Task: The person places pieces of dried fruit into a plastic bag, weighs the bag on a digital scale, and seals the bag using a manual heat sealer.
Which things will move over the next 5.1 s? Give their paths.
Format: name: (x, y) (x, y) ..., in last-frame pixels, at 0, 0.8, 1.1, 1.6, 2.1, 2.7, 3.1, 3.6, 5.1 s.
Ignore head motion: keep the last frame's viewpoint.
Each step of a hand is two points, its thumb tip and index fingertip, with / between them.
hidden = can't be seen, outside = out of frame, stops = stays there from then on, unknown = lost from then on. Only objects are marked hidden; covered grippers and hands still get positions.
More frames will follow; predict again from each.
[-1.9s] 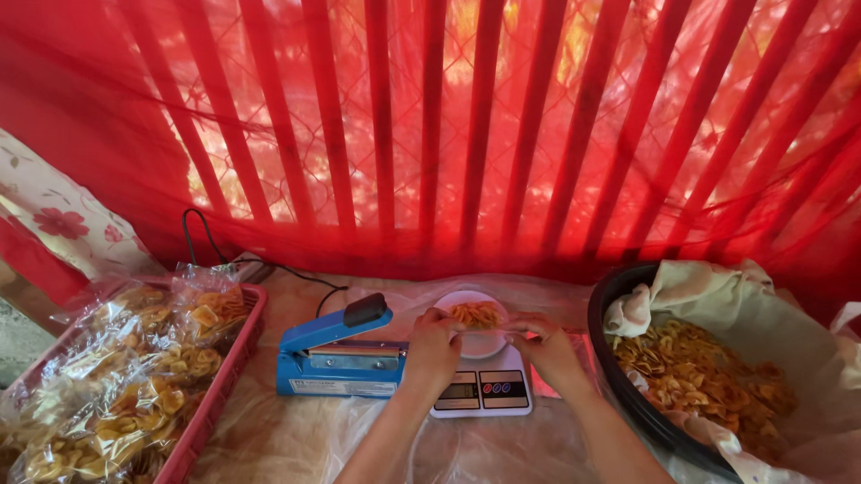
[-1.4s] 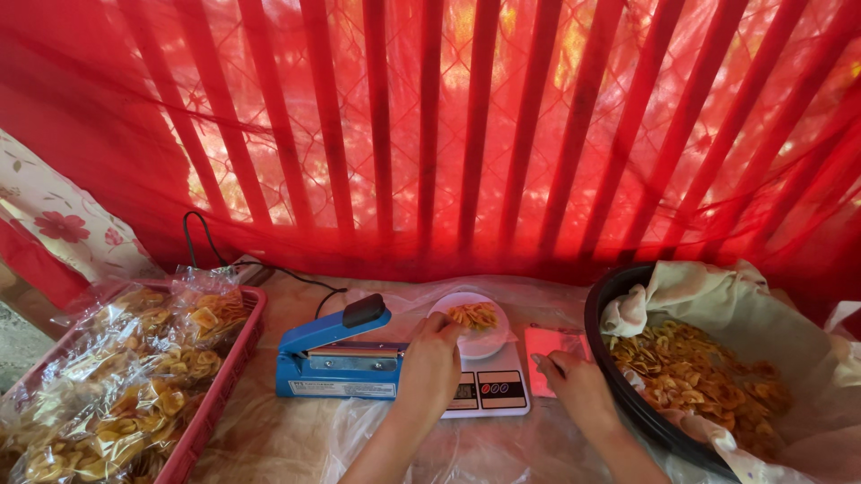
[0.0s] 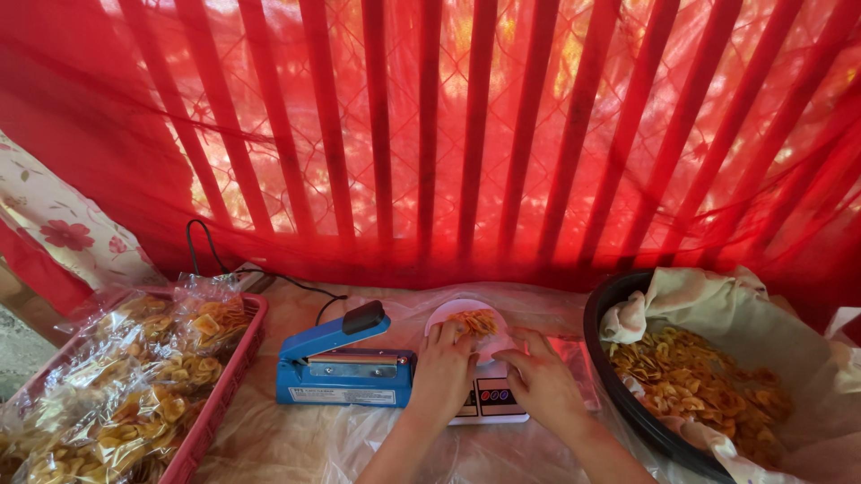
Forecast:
clear plastic bag of dried fruit: (474, 325) (477, 328) (478, 325) (476, 324) (477, 324) (475, 324) (475, 324) (476, 330) (485, 384)
left hand: (476, 359)/(473, 343) (475, 345)/(477, 337) (478, 336)/(474, 332) (475, 334)/(474, 330) (472, 332)/(472, 329) (473, 332)/(472, 328) (471, 331)/(475, 321) (464, 337)/(467, 328) (477, 373)/(465, 362)
right hand: (512, 372)/(498, 355) (503, 364)/(495, 346) (502, 370)/(491, 355) (491, 349)/(484, 330) (484, 343)/(485, 333) (481, 340)/(483, 329) (483, 338)/(484, 325) (636, 337)/(635, 323) (516, 367)/(526, 356)

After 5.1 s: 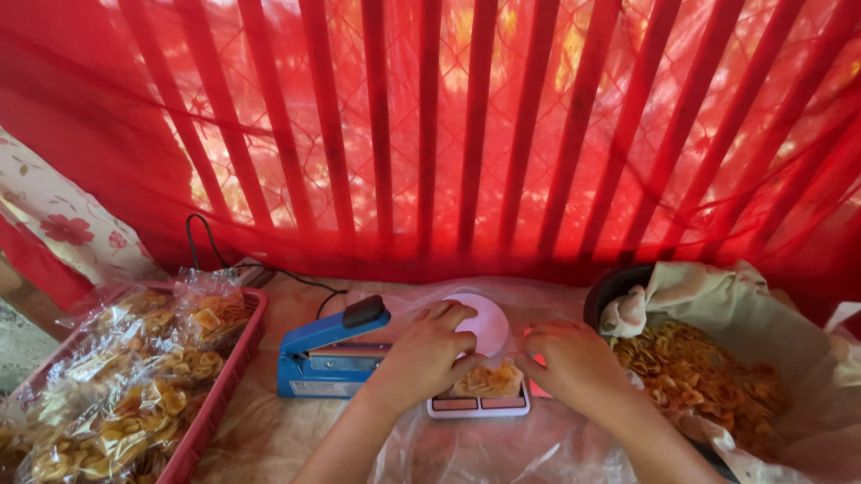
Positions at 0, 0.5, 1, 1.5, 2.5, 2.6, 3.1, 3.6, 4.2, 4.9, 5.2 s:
clear plastic bag of dried fruit: (487, 376) (502, 366) (481, 337) (473, 330) (469, 327) (468, 328) (469, 324) (465, 321) (465, 322) (464, 323) (479, 318)
left hand: (480, 366)/(468, 355) (494, 358)/(487, 349) (472, 315)/(469, 289) (451, 353)/(467, 327) (450, 374)/(465, 352) (450, 371)/(465, 352) (448, 371)/(464, 328) (450, 371)/(469, 329) (442, 368)/(471, 338) (464, 371)/(475, 351) (465, 345)/(472, 327)
right hand: (518, 360)/(528, 349) (537, 347)/(534, 328) (508, 315)/(505, 310) (506, 369)/(502, 346) (515, 376)/(510, 362) (504, 379)/(493, 360) (488, 357)/(481, 335) (484, 337)/(490, 328) (632, 336)/(641, 331) (513, 376)/(486, 346) (521, 349)/(511, 337)

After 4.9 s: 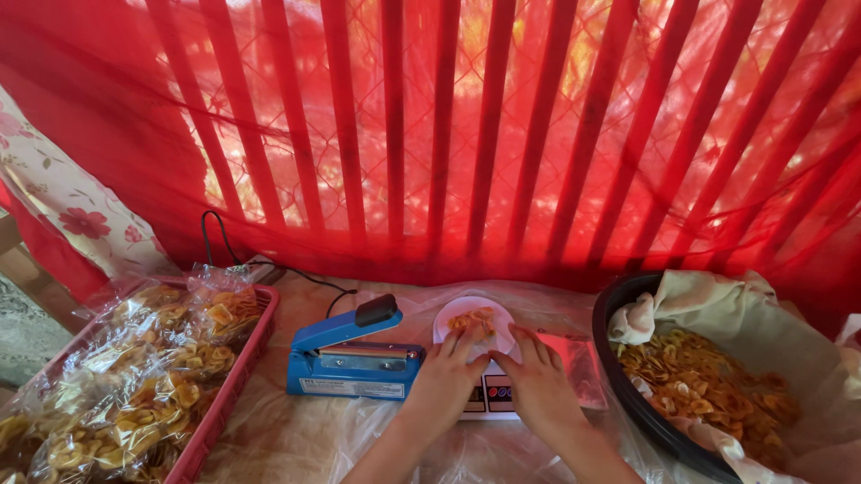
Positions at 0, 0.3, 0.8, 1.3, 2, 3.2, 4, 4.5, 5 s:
clear plastic bag of dried fruit: (474, 327) (488, 322) (498, 337) (499, 347) (486, 363) (496, 376) (503, 392) (502, 375) (499, 357)
left hand: (472, 375)/(484, 355) (473, 349)/(481, 331) (483, 343)/(482, 334) (491, 333)/(476, 331) (486, 365)/(484, 347) (496, 387)/(489, 360) (469, 362)/(493, 346) (465, 342)/(483, 341) (475, 321)/(486, 315)
right hand: (521, 381)/(494, 350) (530, 355)/(520, 342) (536, 342)/(540, 339) (541, 338)/(546, 328) (511, 343)/(503, 339) (528, 356)/(522, 343) (530, 363)/(523, 349) (539, 351)/(533, 345) (531, 336)/(521, 329)

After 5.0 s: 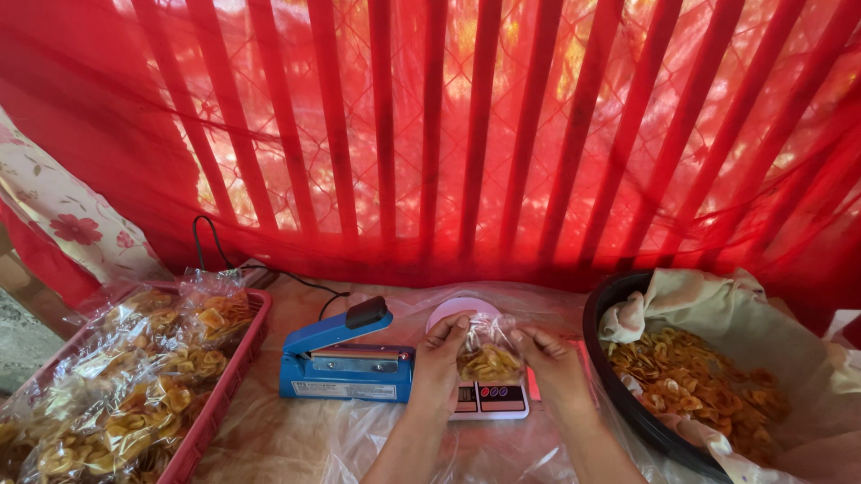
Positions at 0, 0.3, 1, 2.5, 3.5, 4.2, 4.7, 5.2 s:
clear plastic bag of dried fruit: (488, 355) (494, 366) (456, 368) (350, 356) (353, 348) (357, 351) (357, 348) (356, 338)
left hand: (464, 320)/(474, 314) (470, 332)/(478, 333) (423, 330)/(433, 333) (347, 375)/(346, 364) (361, 373)/(342, 363) (361, 371)/(337, 360) (363, 373)/(330, 360) (362, 372)/(328, 360)
right hand: (519, 334)/(510, 327) (519, 336)/(507, 333) (479, 326)/(461, 324) (388, 376)/(363, 362) (388, 346)/(374, 325) (382, 338)/(366, 320) (390, 344)/(374, 327) (394, 348)/(377, 332)

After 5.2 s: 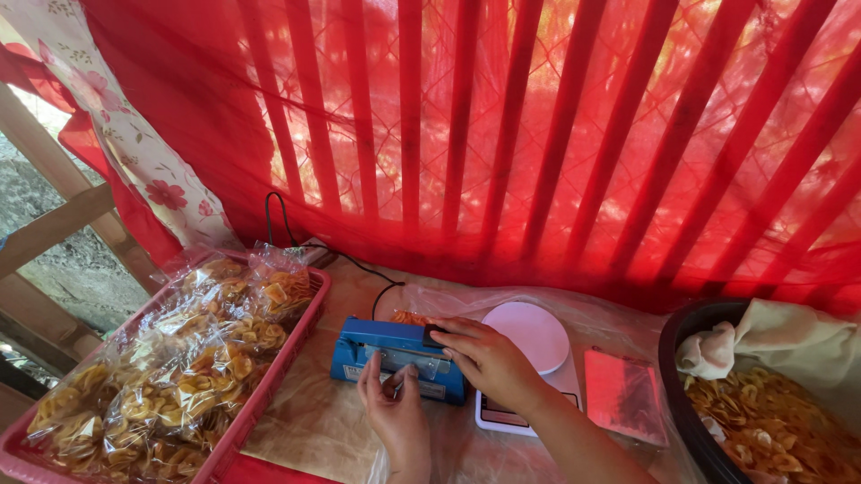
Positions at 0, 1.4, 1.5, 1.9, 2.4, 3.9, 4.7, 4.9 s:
clear plastic bag of dried fruit: (409, 333) (408, 328) (407, 327) (410, 348) (407, 351) (405, 329) stops
left hand: (412, 370)/(379, 351) (404, 368)/(394, 357) (406, 369)/(395, 360) (405, 361)/(387, 347) (410, 361)/(386, 345) (403, 363)/(383, 351) (397, 357)/(404, 362) (400, 356)/(408, 364)
right hand: (448, 353)/(433, 333) (443, 356)/(434, 337) (443, 357)/(433, 336) (433, 334)/(418, 313) (430, 339)/(417, 318) (439, 352)/(429, 333) stops

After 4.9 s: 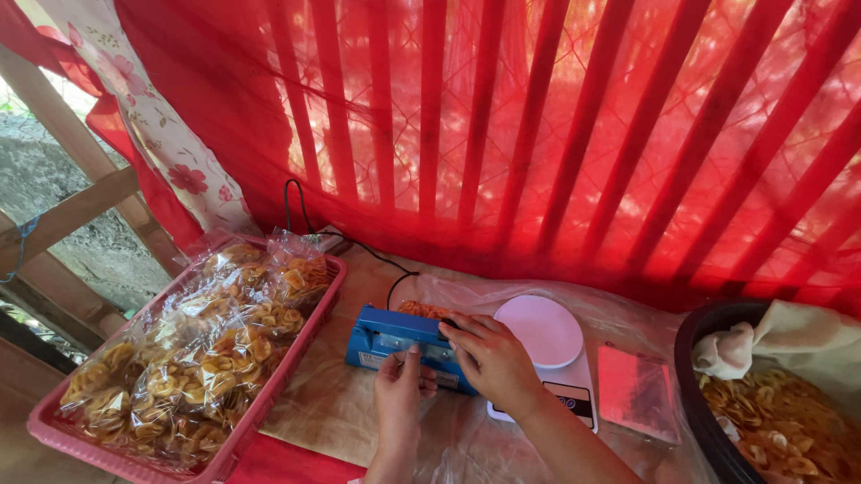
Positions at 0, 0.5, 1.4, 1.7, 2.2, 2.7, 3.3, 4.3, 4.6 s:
clear plastic bag of dried fruit: (421, 317) (421, 321) (524, 372) (545, 392) (532, 414) (353, 316) (264, 281) hidden hidden
left hand: (412, 348)/(420, 357) (416, 350)/(423, 362) (520, 339)/(520, 349) (512, 357)/(504, 332) (527, 404)/(532, 397) (329, 319)/(329, 309) (277, 292)/(249, 264) (624, 412)/(620, 414) (624, 407)/(624, 404)
right hand: (456, 347)/(445, 326) (455, 352)/(443, 330) (516, 386)/(519, 340) (568, 394)/(552, 369) (555, 412)/(534, 398) (565, 432)/(542, 404) (586, 429)/(573, 414) (638, 443)/(640, 407) (639, 439)/(632, 421)

